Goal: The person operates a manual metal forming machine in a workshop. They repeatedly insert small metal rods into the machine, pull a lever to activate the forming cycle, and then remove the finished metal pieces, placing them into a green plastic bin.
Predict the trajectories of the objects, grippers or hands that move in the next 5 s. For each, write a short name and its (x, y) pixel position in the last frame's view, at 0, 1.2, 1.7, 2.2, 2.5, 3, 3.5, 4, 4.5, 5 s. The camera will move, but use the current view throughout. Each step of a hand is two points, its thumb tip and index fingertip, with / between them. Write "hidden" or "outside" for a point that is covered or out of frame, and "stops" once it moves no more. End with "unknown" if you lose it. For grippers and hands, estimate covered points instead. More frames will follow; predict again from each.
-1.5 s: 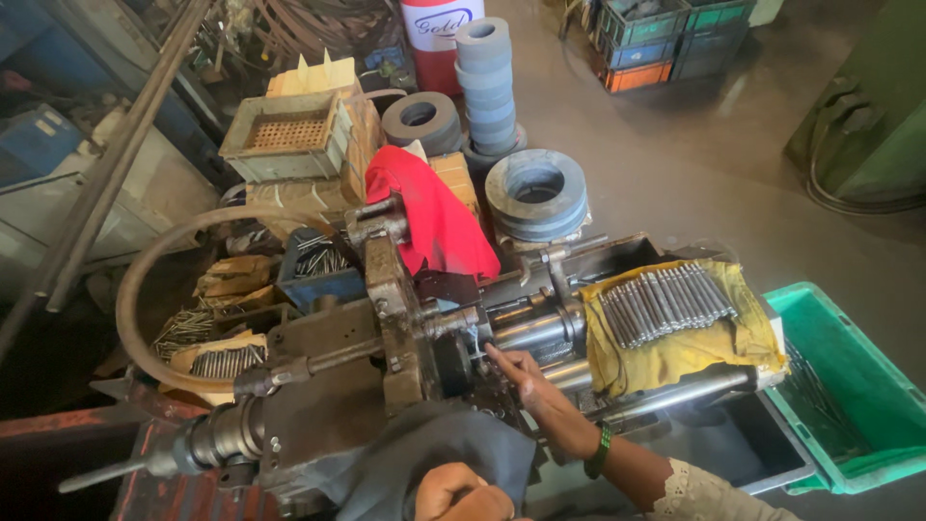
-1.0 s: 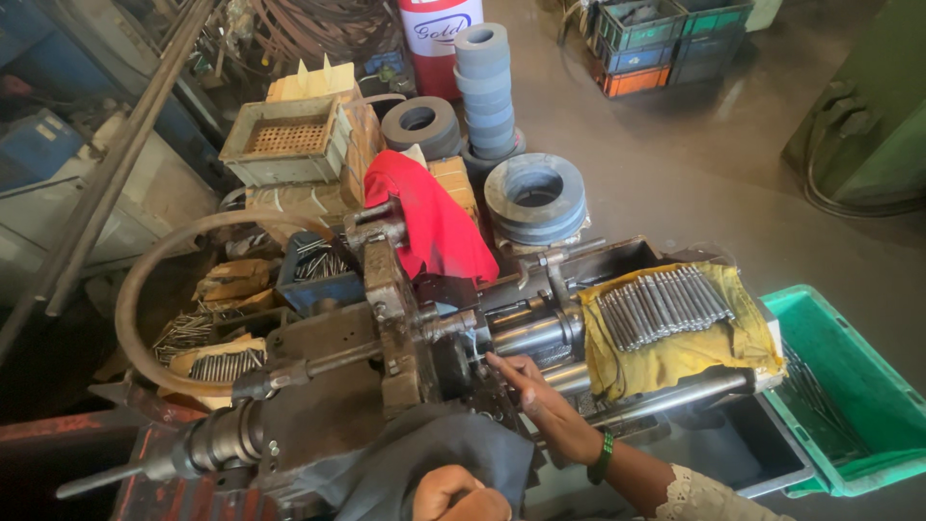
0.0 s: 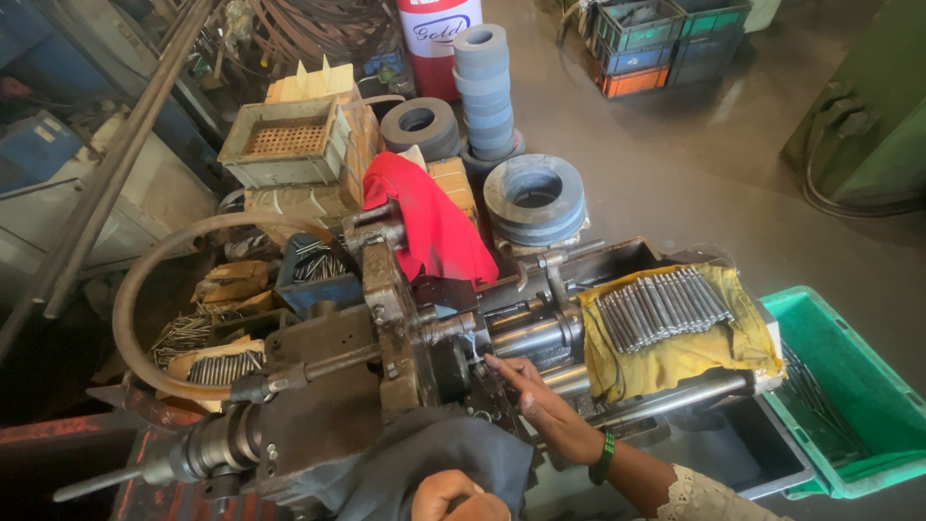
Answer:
small steel rod: hidden hidden hidden (585, 312) (566, 315) (562, 319) (559, 315) stops
left hand: (484, 493)/(477, 490) (491, 504)/outside (498, 495)/(495, 514) (488, 471)/(481, 484) (491, 475)/(483, 488) outside outside outside outside outside
right hand: (525, 396)/(488, 360) (631, 288)/(640, 274) (635, 288)/(642, 272) (582, 321)/(583, 308) (561, 324)/(561, 311) (555, 328)/(555, 316) stops

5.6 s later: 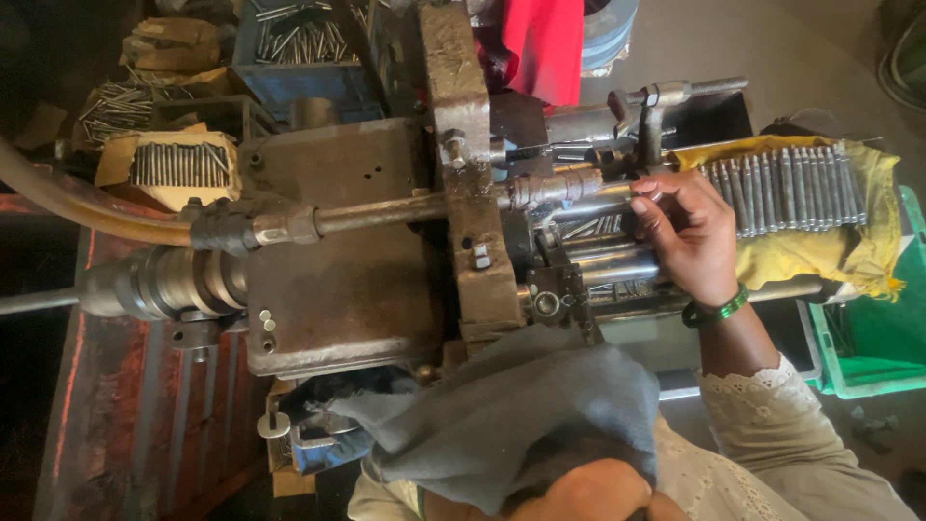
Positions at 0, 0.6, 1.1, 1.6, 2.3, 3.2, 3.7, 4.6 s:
left hand: (644, 514)/(618, 520) (649, 517)/outside (644, 518)/outside (631, 509)/(614, 520) (600, 492)/(588, 506) (585, 442)/(581, 465) (626, 467)/(574, 489) (601, 454)/(562, 464)

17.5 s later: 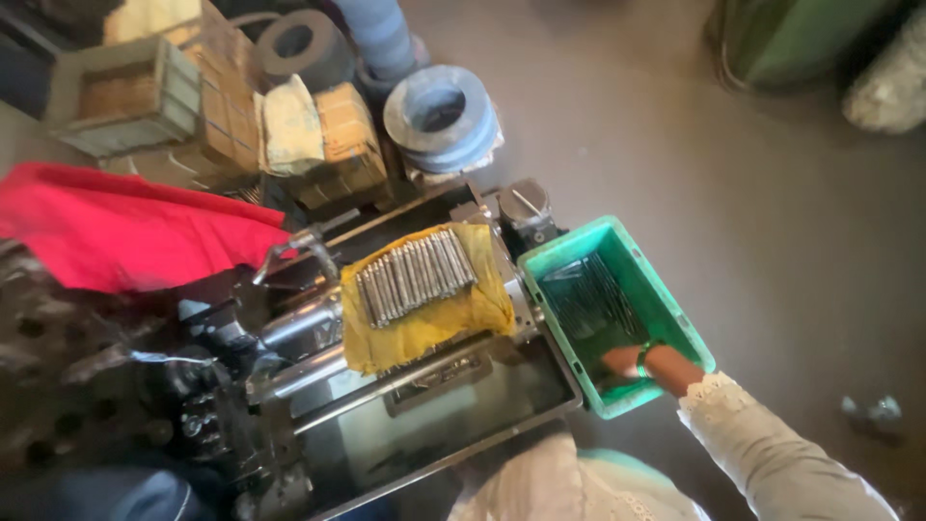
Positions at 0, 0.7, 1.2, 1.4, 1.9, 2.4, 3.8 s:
handful of steel rods: hidden (610, 350) (505, 228) (460, 221) (452, 232) (432, 250) hidden
right hand: (598, 390)/(593, 382) (603, 355)/(594, 349) (498, 239)/(488, 221) (450, 234)/(444, 215) (450, 241)/(442, 213) (420, 250)/(428, 216) (197, 353)/(212, 344)

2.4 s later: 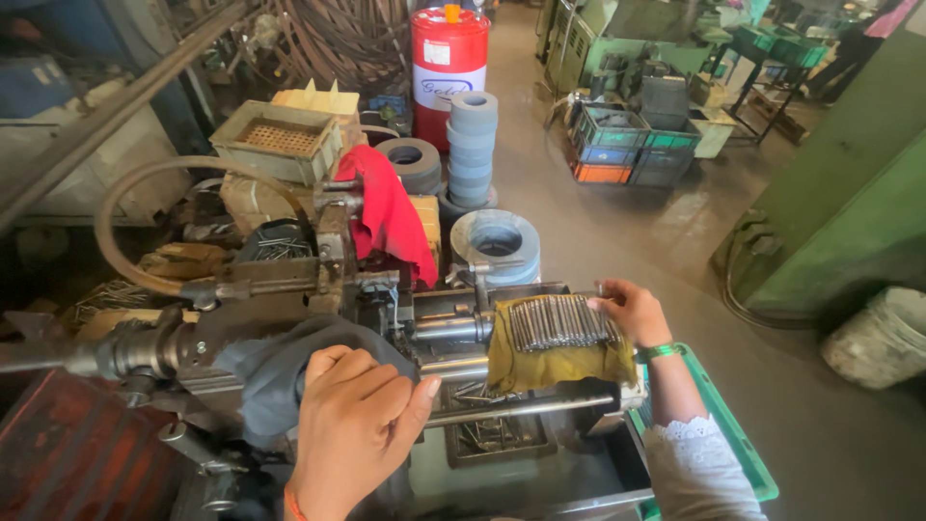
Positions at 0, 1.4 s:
left hand: (435, 378)/(393, 417) (438, 373)/(427, 409)
right hand: (593, 303)/(600, 283) (415, 323)/(418, 322)

